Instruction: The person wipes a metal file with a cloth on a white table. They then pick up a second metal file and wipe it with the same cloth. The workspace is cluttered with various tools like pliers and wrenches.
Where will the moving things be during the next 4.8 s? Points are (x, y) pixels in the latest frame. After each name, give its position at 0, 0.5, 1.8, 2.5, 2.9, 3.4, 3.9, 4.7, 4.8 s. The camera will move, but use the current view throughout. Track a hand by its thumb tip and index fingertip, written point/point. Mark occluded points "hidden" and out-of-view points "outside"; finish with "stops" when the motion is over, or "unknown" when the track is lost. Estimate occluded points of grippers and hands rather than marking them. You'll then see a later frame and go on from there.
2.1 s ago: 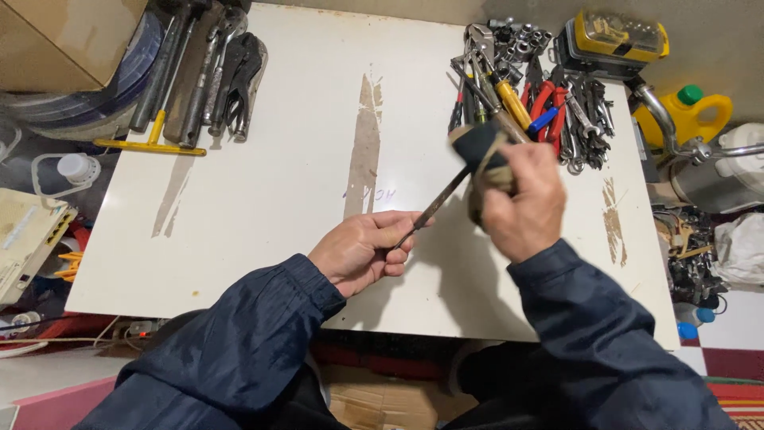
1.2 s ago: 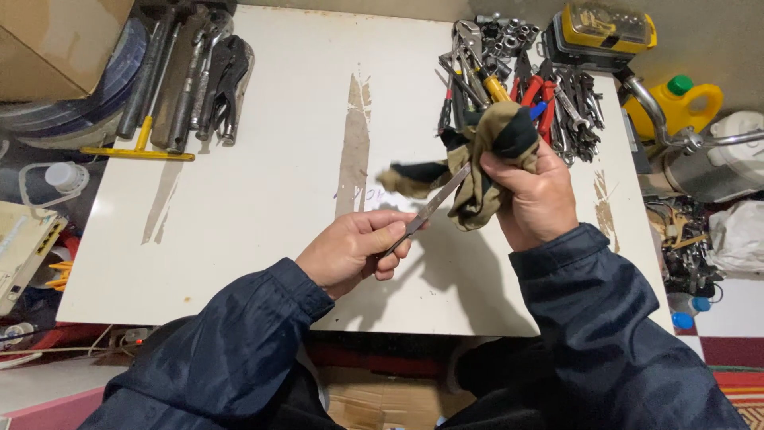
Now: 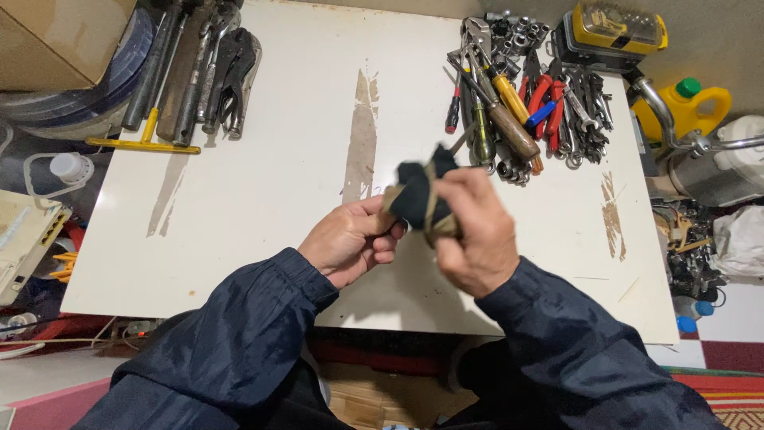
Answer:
thin metal file: (424, 186) (451, 193) (427, 201) (435, 177) (461, 201) (438, 202) (433, 213) stops
black and khaki cloth: (424, 195) (524, 144) (450, 187) (429, 203) (537, 144) (478, 176) (449, 188) (457, 185) (475, 173)
left hand: (399, 212)/(409, 209) (413, 224)/(427, 211) (408, 220)/(419, 207) (405, 218)/(417, 210) (423, 241)/(434, 223) (417, 238)/(423, 223) (419, 244)/(422, 231) stops
right hand: (441, 228)/(424, 195) (516, 145)/(529, 130) (456, 207)/(454, 171) (442, 230)/(431, 199) (525, 143)/(540, 122) (461, 185)/(488, 138) (453, 209)/(453, 176) (444, 189)/(460, 164) (467, 173)/(481, 156)

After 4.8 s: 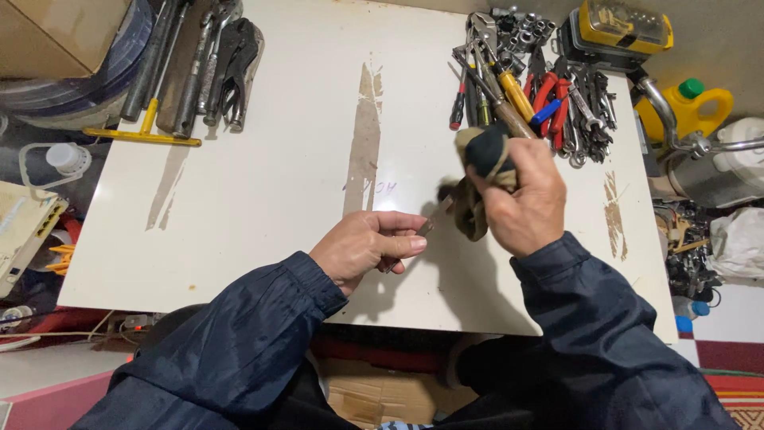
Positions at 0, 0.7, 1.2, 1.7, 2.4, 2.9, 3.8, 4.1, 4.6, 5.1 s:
thin metal file: (443, 208) (443, 215) (442, 213) (427, 205) (425, 215) (425, 191) (422, 199) (423, 189) (436, 191) (421, 202)
black and khaki cloth: (481, 170) (495, 165) (494, 169) (437, 199) (450, 183) (429, 201) (450, 182) (423, 198) (497, 155) (444, 181)
left hand: (425, 244)/(426, 227) (427, 251)/(429, 228) (424, 234)/(442, 230) (421, 226)/(429, 212) (419, 222)/(428, 216) (409, 221)/(419, 215) (405, 214)/(420, 199) (398, 214)/(415, 202) (399, 223)/(418, 204) (405, 220)/(423, 199)
right hand: (473, 170)/(487, 153) (480, 158)/(496, 133) (481, 163)/(502, 136) (436, 213)/(442, 189) (468, 212)/(457, 171) (445, 229)/(431, 194) (454, 207)/(457, 165) (444, 234)/(428, 188) (499, 171)/(499, 132) (453, 208)/(441, 163)

